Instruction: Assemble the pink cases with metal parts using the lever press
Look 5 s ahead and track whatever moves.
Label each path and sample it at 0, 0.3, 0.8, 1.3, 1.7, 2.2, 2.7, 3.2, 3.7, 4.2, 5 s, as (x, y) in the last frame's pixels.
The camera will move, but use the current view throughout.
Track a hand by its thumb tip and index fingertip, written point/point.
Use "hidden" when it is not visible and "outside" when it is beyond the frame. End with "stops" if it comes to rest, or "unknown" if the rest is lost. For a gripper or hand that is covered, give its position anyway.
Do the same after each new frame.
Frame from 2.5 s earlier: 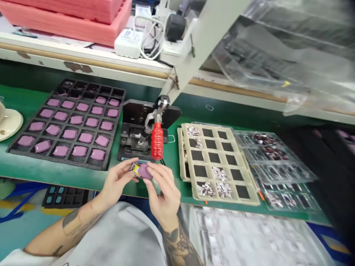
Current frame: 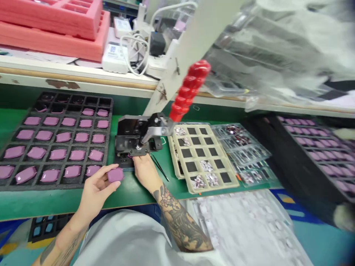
red-handled press lever: (190, 90) (190, 90) (190, 90) (144, 147) (159, 158) (159, 158) (159, 158) (159, 158) (159, 158) (174, 132) (196, 92)
pink watch case: (115, 176) (123, 181) (137, 186) (132, 188) (128, 190) (139, 185) (147, 185) (139, 185) (121, 183) (107, 190) (113, 187)
pink back cover: (115, 174) (123, 180) (137, 186) (132, 187) (128, 189) (139, 184) (147, 183) (139, 184) (121, 181) (107, 189) (113, 186)
small metal button: hidden hidden hidden hidden hidden (212, 172) (226, 173) (144, 181) hidden hidden hidden
left hand: (120, 181)/(117, 165) (124, 187)/(121, 173) (136, 191)/(137, 179) (130, 191)/(129, 189) (129, 191)/(125, 179) (136, 188)/(133, 180) (142, 185)/(138, 179) (141, 185)/(138, 180) (126, 182)/(126, 176) (114, 188)/(118, 175) (119, 189)/(121, 178)
right hand: (136, 161)/(128, 154) (153, 168)/(148, 162) (221, 146)/(238, 87) (122, 164)/(117, 164) (199, 162)/(194, 154) (214, 172)/(210, 170) (223, 173)/(221, 171) (145, 181)/(145, 181) (136, 188)/(130, 179) unknown

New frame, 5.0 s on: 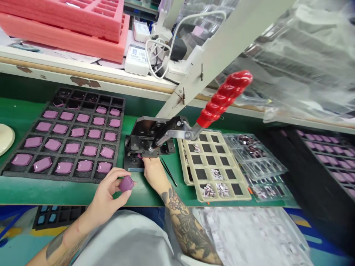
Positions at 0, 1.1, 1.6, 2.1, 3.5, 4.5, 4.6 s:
red-handled press lever: (225, 98) (225, 98) (214, 98) (174, 147) (184, 156) stops
pink watch case: (126, 185) (143, 158) (143, 158) hidden hidden hidden hidden
pink watch case: (141, 156) (136, 176) (80, 153) hidden (88, 108) stops
pink watch case: hidden hidden hidden hidden (80, 140) (138, 184) (139, 184)
pink back cover: (126, 184) (143, 158) (143, 158) hidden hidden hidden hidden
black tweezers: (169, 171) (169, 171) (169, 171) hidden hidden (162, 187) (158, 181)
white adhesive liner ring: hidden hidden hidden hidden (80, 140) (138, 184) (138, 183)
left hand: (129, 188)/(131, 177) (141, 180)/(142, 174) (85, 151)/(85, 147) (86, 108)/(82, 107) (84, 138)/(85, 133) (140, 186)/(141, 175) (141, 187)/(141, 175)
right hand: (147, 162)/(137, 155) (145, 183)/(137, 174) (254, 99)/(262, 34) (158, 165)/(158, 166) unknown

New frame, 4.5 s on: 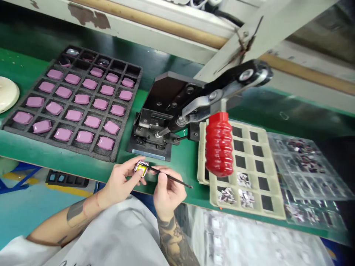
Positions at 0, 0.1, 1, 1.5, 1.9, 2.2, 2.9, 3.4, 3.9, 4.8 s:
pink watch case: (141, 168) (142, 168) (141, 163) (139, 170) (137, 168) (143, 172) (151, 174) (167, 184) (161, 182) (172, 202)
black tweezers: (169, 177) (166, 170) (172, 174) (295, 183) (184, 161) (170, 162) stops
small metal button: hidden hidden hidden hidden hidden hidden (253, 203) (194, 189) (169, 180) hidden
white adhesive liner ring: (141, 168) (142, 167) (142, 164) (234, 188) hidden hidden hidden hidden hidden hidden
left hand: (143, 171)/(146, 159) (143, 172)/(146, 159) (127, 159)/(140, 150) (141, 172)/(143, 159) (140, 171)/(138, 155) (147, 177)/(143, 157) (156, 180)/(147, 167) (170, 186)/(168, 183) (165, 185)/(162, 185) (173, 204)/(166, 192)
right hand: (161, 171)/(159, 171) (160, 172)/(157, 172) (169, 172)/(165, 174) (296, 169)/(276, 166) (190, 158)/(184, 151) (215, 186)/(209, 173) (259, 207)/(256, 209) (198, 189)/(204, 191) (169, 177)/(172, 178) (169, 214)/(177, 199)

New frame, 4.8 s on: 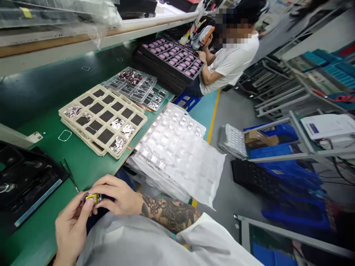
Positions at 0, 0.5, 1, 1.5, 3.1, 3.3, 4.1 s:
pink watch case: (92, 198) (73, 200) (54, 202) (46, 210) (52, 204) (49, 207) (45, 239)
pink back cover: hidden (164, 160) (163, 160) (46, 213) (50, 203) (48, 206) (45, 238)
right hand: (91, 211)/(86, 195) (162, 162)/(160, 157) (159, 163)/(158, 158) (56, 209)/(25, 222) (53, 195)/(51, 199) (51, 196)/(43, 199) (9, 212)/outside

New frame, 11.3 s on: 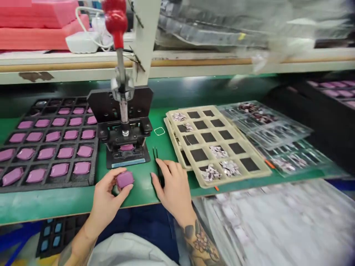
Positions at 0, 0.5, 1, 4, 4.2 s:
pink watch case: (125, 180) (129, 179) (120, 176) (150, 164) (154, 165)
pink back cover: (125, 179) (129, 178) (120, 175) (150, 163) (154, 164)
left hand: (131, 182)/(126, 170) (132, 183)/(133, 170) (120, 181)/(121, 167) unknown
right hand: (155, 172)/(157, 159) (164, 125)/(169, 81) (136, 161)/(127, 155) (142, 167)/(149, 154) (151, 172)/(152, 158)

